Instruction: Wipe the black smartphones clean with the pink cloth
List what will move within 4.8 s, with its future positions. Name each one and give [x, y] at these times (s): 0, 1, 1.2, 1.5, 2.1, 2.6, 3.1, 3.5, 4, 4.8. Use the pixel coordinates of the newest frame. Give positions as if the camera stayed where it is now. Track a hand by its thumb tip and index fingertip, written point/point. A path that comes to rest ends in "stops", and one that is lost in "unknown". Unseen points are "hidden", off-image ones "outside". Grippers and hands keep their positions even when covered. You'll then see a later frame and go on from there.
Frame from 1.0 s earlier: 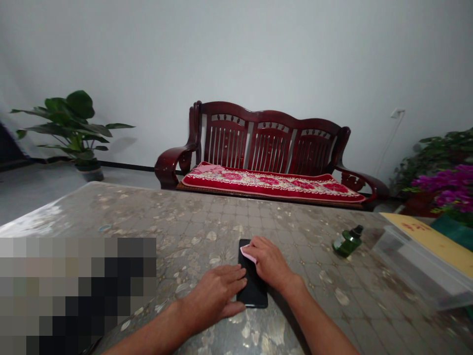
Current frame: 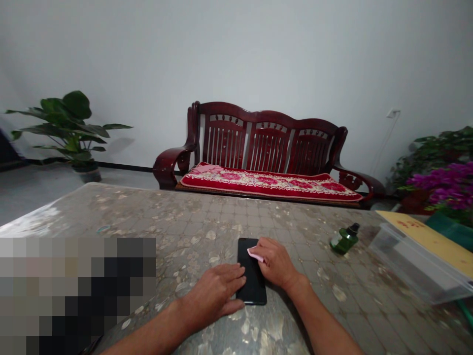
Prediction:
black smartphone: [251, 272] [251, 272] [251, 272] [251, 273] [249, 271] [251, 271] [250, 252] [245, 256] stops
pink cloth: [254, 253] [251, 253] [249, 259] [249, 263] [277, 238] [276, 237] [274, 236] [261, 244] [257, 244] [252, 243]
left hand: [242, 305]/[248, 285] [246, 303]/[245, 294] [246, 302]/[245, 297] [246, 301]/[245, 297] [232, 253]/[260, 251] [228, 264]/[251, 247] [236, 270]/[234, 249] [230, 277]/[235, 252] [234, 282]/[236, 257] [238, 280]/[239, 266]
right hand: [258, 254]/[250, 257] [256, 258]/[246, 257] [254, 261]/[245, 262] [256, 265]/[245, 269] [279, 238]/[271, 234] [278, 237]/[271, 233] [274, 237]/[269, 232] [267, 247]/[256, 242] [261, 247]/[252, 245] [255, 245]/[246, 245]

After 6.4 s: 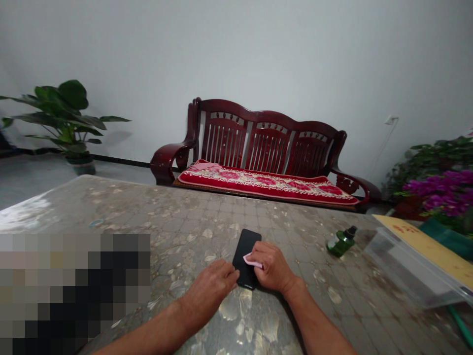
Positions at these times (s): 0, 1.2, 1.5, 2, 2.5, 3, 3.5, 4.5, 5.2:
pink cloth: [251, 260] [252, 235] [247, 235] [254, 235] [253, 237] [251, 238] [252, 238] [250, 242] [250, 242]
left hand: [233, 286]/[236, 283] [239, 286]/[244, 278] stops
right hand: [258, 263]/[247, 264] [257, 238]/[248, 236] [254, 237]/[244, 236] [259, 237]/[248, 234] [259, 239]/[247, 238] [258, 240]/[245, 238] [258, 239]/[245, 237] [256, 242]/[245, 241] [256, 243]/[244, 242]

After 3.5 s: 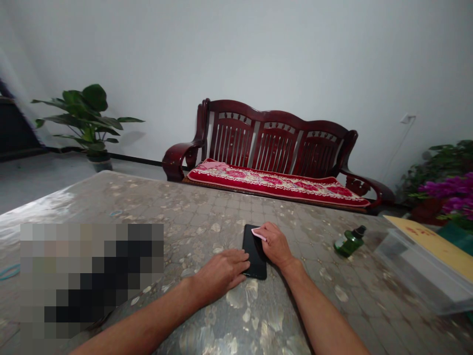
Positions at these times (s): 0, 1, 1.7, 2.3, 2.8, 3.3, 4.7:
pink cloth: [258, 234] [256, 237] [256, 238] [256, 240] [254, 244] [258, 240] [253, 245]
right hand: [264, 236]/[252, 233] [262, 238]/[251, 236] [263, 239]/[250, 238] [263, 242]/[250, 240] [261, 243]/[249, 243] [263, 241]/[252, 241] [259, 246]/[249, 248]

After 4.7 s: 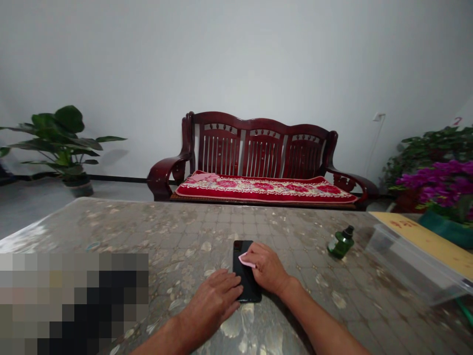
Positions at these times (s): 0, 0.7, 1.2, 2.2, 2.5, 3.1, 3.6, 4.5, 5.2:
pink cloth: [246, 260] [253, 270] [254, 268] [255, 265] [252, 277] [253, 269] [253, 277] [271, 247] [264, 253]
left hand: [241, 301]/[245, 293] [238, 296]/[246, 289] [238, 295]/[246, 287] [239, 294]/[247, 286] [238, 295]/[246, 287] [239, 294]/[245, 288] [238, 300]/[245, 287] [233, 258]/[257, 251] [235, 292]/[237, 261]
right hand: [252, 260]/[243, 264] [256, 268]/[246, 272] [259, 268]/[248, 271] [261, 266]/[249, 267] [256, 275]/[246, 279] [256, 271]/[247, 275] [258, 276]/[248, 281] [273, 249]/[264, 246] [270, 256]/[258, 252]

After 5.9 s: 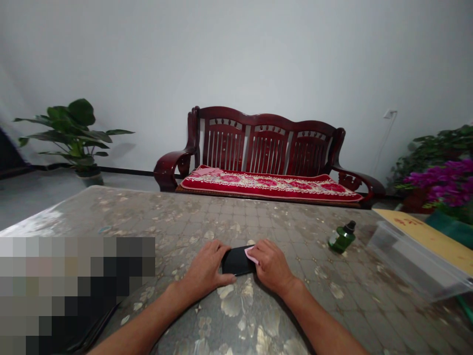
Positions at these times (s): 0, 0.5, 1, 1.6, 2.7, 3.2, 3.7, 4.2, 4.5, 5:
pink cloth: [251, 254] [247, 258] [248, 257] [256, 252] [264, 246] [264, 246] [261, 263] [261, 259] [264, 253] [265, 254]
right hand: [259, 256]/[249, 257] [254, 259]/[245, 260] [257, 259]/[246, 260] [261, 255]/[253, 256] [269, 250]/[260, 248] [270, 250]/[259, 249] [270, 267]/[260, 267] [267, 262]/[258, 261] [269, 258]/[260, 256] [269, 258]/[259, 256]

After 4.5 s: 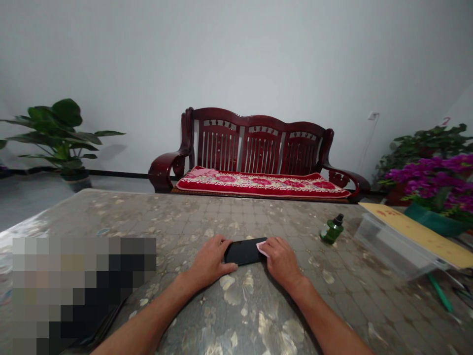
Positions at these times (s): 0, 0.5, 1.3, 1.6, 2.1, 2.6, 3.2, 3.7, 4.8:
pink cloth: [262, 248] [262, 248] [252, 258] [259, 252] [259, 251] stops
left hand: [233, 265]/[233, 246] [233, 265]/[233, 246] [233, 265]/[233, 247] [234, 265]/[232, 247] [234, 265]/[232, 248] [234, 266]/[231, 249] [229, 261]/[234, 254] [219, 270]/[234, 252] [226, 271]/[238, 257]
right hand: [266, 251]/[258, 250] [267, 252]/[257, 250] [258, 260]/[248, 259] [263, 256]/[254, 254] [262, 254]/[253, 253] [264, 253]/[254, 251] [267, 251]/[254, 248] stops

